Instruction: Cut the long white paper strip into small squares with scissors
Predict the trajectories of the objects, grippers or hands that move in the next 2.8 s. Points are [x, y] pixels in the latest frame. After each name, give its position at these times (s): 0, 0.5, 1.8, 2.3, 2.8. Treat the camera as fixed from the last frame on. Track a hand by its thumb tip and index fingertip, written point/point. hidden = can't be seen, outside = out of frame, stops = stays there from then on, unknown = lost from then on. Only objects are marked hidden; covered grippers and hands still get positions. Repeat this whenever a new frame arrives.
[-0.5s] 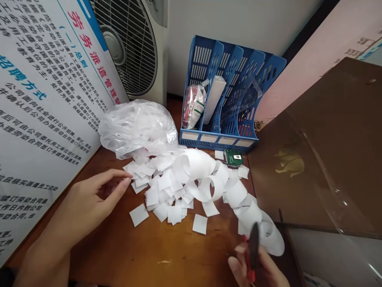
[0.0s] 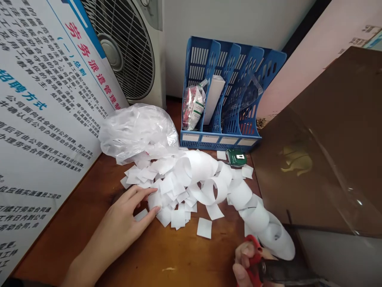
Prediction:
red-handled scissors: [263, 271] [273, 268] [245, 208] [227, 212] [206, 215]
small white paper square: hidden hidden [196, 250] [197, 227] [196, 245]
left hand: [156, 205]/[157, 191] [168, 190]/[164, 181] [192, 243]/[189, 248] [198, 223]/[190, 229] [200, 240]/[191, 243]
right hand: [223, 250]/[232, 230] [239, 248]/[239, 229] [217, 215]/[229, 216] [207, 218]/[210, 212] [210, 236]/[208, 228]

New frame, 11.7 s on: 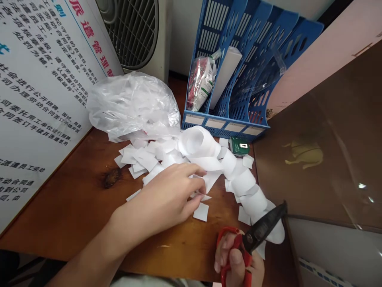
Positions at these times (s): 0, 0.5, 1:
red-handled scissors: [245, 243] [249, 218] [244, 224]
long curled white paper strip: [226, 164] [231, 172] [224, 171]
small white paper square: [204, 197] [204, 225] [194, 216]
left hand: [201, 195]/[202, 201] [202, 220]/[198, 228] [196, 211]/[194, 213]
right hand: [230, 252]/[221, 252] [217, 213]/[222, 227] [208, 218]/[219, 231]

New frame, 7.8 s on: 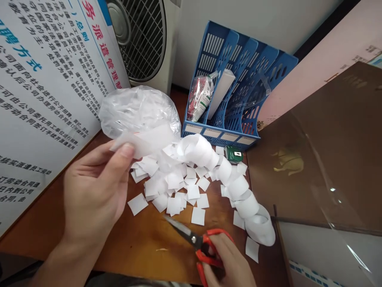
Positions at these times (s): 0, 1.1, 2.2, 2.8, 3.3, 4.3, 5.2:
red-handled scissors: [199, 242] [179, 225] stops
long curled white paper strip: [212, 162] [213, 170] [217, 167] [215, 169] [212, 170] [212, 169] [212, 167]
small white paper square: [127, 145] [144, 188] [184, 213] [186, 203] [186, 205] [182, 202] [183, 199]
left hand: [132, 147]/[131, 138] [147, 184]/[149, 190] [183, 212]/[187, 217] [185, 200]/[186, 204] [185, 210]/[185, 202] [182, 204]/[179, 202] [180, 198]/[179, 201]
right hand: [206, 257]/[202, 245] [258, 195]/[283, 180] [209, 189]/[200, 190] [193, 200]/[194, 196] [190, 206]/[187, 205] [186, 209]/[184, 204] [188, 209]/[186, 200]

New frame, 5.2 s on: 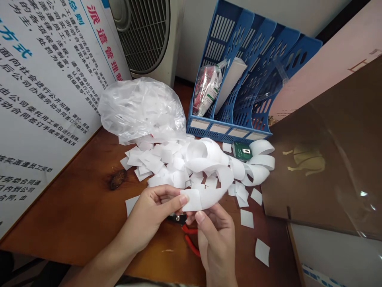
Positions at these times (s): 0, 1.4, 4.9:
long curled white paper strip: [222, 166] [222, 167] [210, 164]
small white paper square: [190, 200] [189, 209] [171, 220]
left hand: [188, 199]/[186, 203] [192, 210]/[199, 205] [171, 216]/[174, 213]

